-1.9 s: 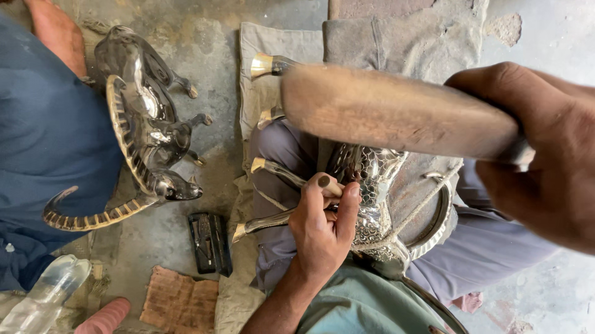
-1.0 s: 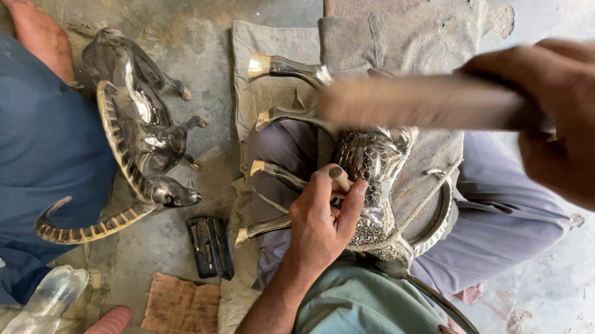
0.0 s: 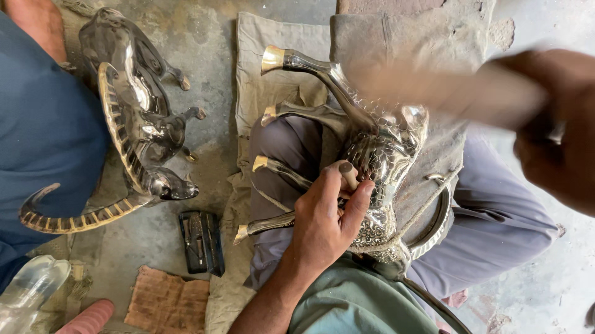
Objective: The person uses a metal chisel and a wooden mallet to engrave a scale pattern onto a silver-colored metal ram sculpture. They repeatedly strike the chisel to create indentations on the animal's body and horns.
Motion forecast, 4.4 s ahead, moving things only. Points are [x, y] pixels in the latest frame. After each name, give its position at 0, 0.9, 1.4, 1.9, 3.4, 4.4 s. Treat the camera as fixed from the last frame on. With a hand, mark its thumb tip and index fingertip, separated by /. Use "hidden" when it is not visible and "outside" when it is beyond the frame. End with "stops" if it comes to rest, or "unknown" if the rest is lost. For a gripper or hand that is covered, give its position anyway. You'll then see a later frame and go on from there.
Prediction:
wooden mallet: [451, 93] [440, 143] [428, 152] [425, 136] [422, 109] [424, 132]
left hand: [368, 186]/[354, 183] [369, 186]/[356, 172] [366, 187]/[354, 173] [365, 186]/[350, 174] [360, 185]/[347, 185] [356, 182]/[345, 174]
right hand: [530, 124]/[490, 73] [515, 137]/[489, 106] [506, 148]/[474, 117] [523, 134]/[470, 97] [493, 122]/[466, 89] [514, 134]/[485, 105]

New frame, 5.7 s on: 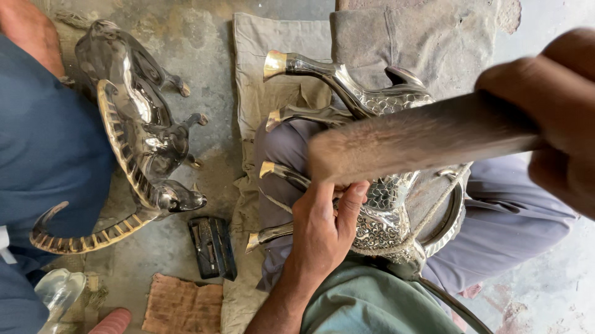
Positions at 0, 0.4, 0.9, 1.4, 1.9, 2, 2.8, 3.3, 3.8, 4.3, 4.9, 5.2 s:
wooden mallet: [428, 136] [426, 139] [464, 145] [464, 139] [446, 171] [448, 147] [461, 146] [452, 158] [466, 123] [445, 152] [486, 108] [457, 152]
metal chisel: hidden hidden [321, 203] [377, 195] [369, 197] [367, 198] [371, 195] [373, 199] [369, 195] [369, 195] [370, 194] [371, 200]
left hand: [362, 183]/[350, 176] [359, 184]/[350, 180] [349, 204]/[325, 185] [402, 198]/[386, 188] [391, 201]/[375, 196] [391, 200]/[376, 198] [396, 199]/[380, 189] [395, 199]/[379, 194] [393, 198]/[377, 192] [389, 198]/[373, 189] [392, 198]/[375, 188] [392, 199]/[378, 191]
right hand: [540, 127]/[489, 80] [515, 133]/[477, 86] [534, 145]/[500, 113] [528, 153]/[510, 107] [519, 165]/[494, 109] [541, 157]/[506, 103] [561, 148]/[519, 104] [552, 153]/[508, 112] [537, 104]/[506, 88] [522, 119]/[481, 97] [536, 128]/[500, 106] [541, 139]/[510, 107]

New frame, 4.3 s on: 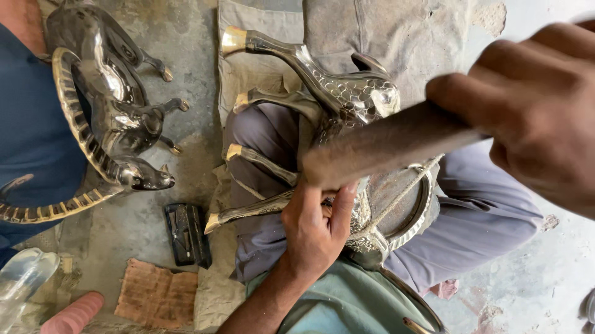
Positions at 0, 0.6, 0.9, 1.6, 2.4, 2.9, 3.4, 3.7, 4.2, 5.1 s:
wooden mallet: [404, 139] [444, 95] [417, 140] [421, 148] [412, 144] [413, 120] [410, 133] [409, 135] [397, 155] [424, 122]
right hand: [477, 108]/[438, 84] [491, 116]/[454, 93] [495, 128]/[466, 95] [506, 149]/[474, 119] [513, 156]/[474, 119] [479, 124]/[463, 92] [484, 123]/[458, 92] [493, 119]/[459, 94] [501, 144]/[463, 111] [505, 127]/[482, 98]

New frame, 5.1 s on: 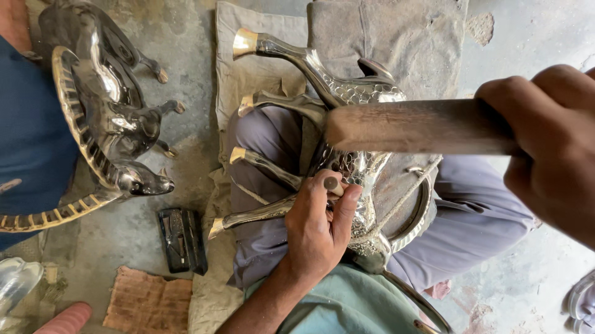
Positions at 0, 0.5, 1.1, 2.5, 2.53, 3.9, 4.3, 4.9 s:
wooden mallet: [428, 127] [429, 124] [432, 130] [418, 165] [414, 162] [407, 144] [407, 165] [451, 111]
metal chisel: [335, 186] [323, 183] [324, 178] [327, 191] [327, 190] [325, 183] [326, 177] [327, 169]
left hand: [355, 191]/[341, 181] [342, 187]/[328, 177] [344, 191]/[335, 178] [345, 193]/[335, 181] [345, 194]/[335, 181] [341, 188]/[329, 174] [341, 192]/[330, 182] [343, 178]/[329, 159]
right hand: [506, 132]/[485, 105] [509, 132]/[488, 107] [497, 122]/[456, 90] [496, 164]/[467, 125] [493, 167]/[467, 127] [496, 134]/[459, 104] [491, 167]/[464, 141] [518, 130]/[494, 110]

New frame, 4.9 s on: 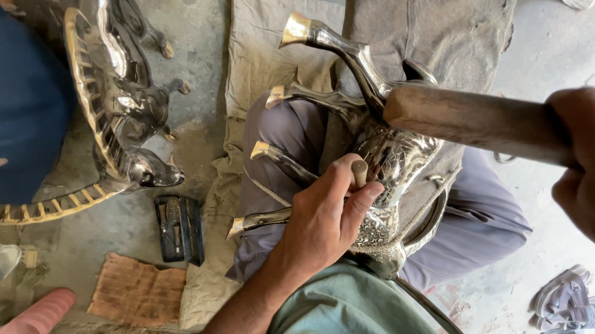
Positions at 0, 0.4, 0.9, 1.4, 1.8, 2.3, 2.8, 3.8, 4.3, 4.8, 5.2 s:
wooden mallet: [483, 123] [489, 97] [439, 164] [456, 239] [459, 208] [483, 174] [454, 157] [436, 184] [450, 192] [453, 196] [494, 221]
metal chisel: [360, 174] [356, 170] [298, 177] [334, 184] [403, 169] [409, 168] [417, 163] [419, 177] [421, 181] [425, 192] [429, 190]
left hand: [377, 186]/[362, 165] [375, 182]/[359, 161] [316, 181]/[308, 167] [354, 194]/[340, 176] [417, 189]/[406, 155] [416, 188]/[406, 160] [415, 187]/[411, 162] [411, 193]/[417, 170] [411, 200]/[415, 176] [411, 206]/[424, 182] [416, 210]/[429, 178]
right hand: [553, 151]/[531, 127] [540, 140]/[512, 115] [481, 192]/[493, 166] [434, 243]/[440, 252] [436, 225]/[446, 210] [493, 189]/[509, 158] [469, 187]/[482, 158] [438, 220]/[450, 190] [431, 235]/[446, 207] [424, 238]/[446, 212] [439, 247]/[466, 223]

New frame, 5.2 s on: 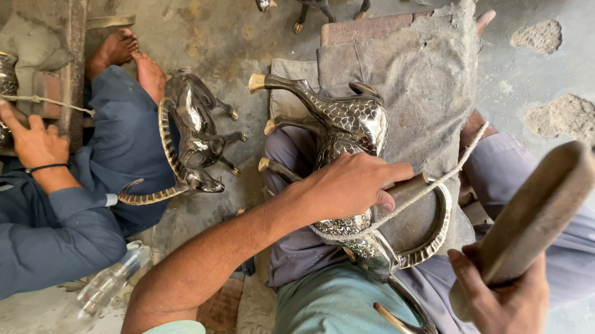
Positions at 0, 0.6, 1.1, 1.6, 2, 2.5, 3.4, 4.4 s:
wooden mallet: [525, 227] [461, 209] [476, 214] [523, 238] [529, 242] [472, 238] [531, 259] [525, 271]
metal chisel: [405, 187] [406, 184] [410, 192] [409, 197] [408, 202] [409, 207] [407, 210] [404, 220]
left hand: [395, 206]/[404, 176] [398, 206]/[400, 177] [396, 212]/[415, 180] [391, 214]/[420, 187] [388, 216]/[420, 193] [384, 214]/[416, 195] [380, 213]/[415, 200] [374, 220]/[411, 213]
right hand: [456, 258]/[496, 233] [449, 247]/[474, 225] [450, 253]/[483, 237] [452, 261]/[483, 246] [453, 261]/[484, 247] [444, 265]/[474, 258] [447, 263]/[478, 256] [450, 263]/[482, 263]

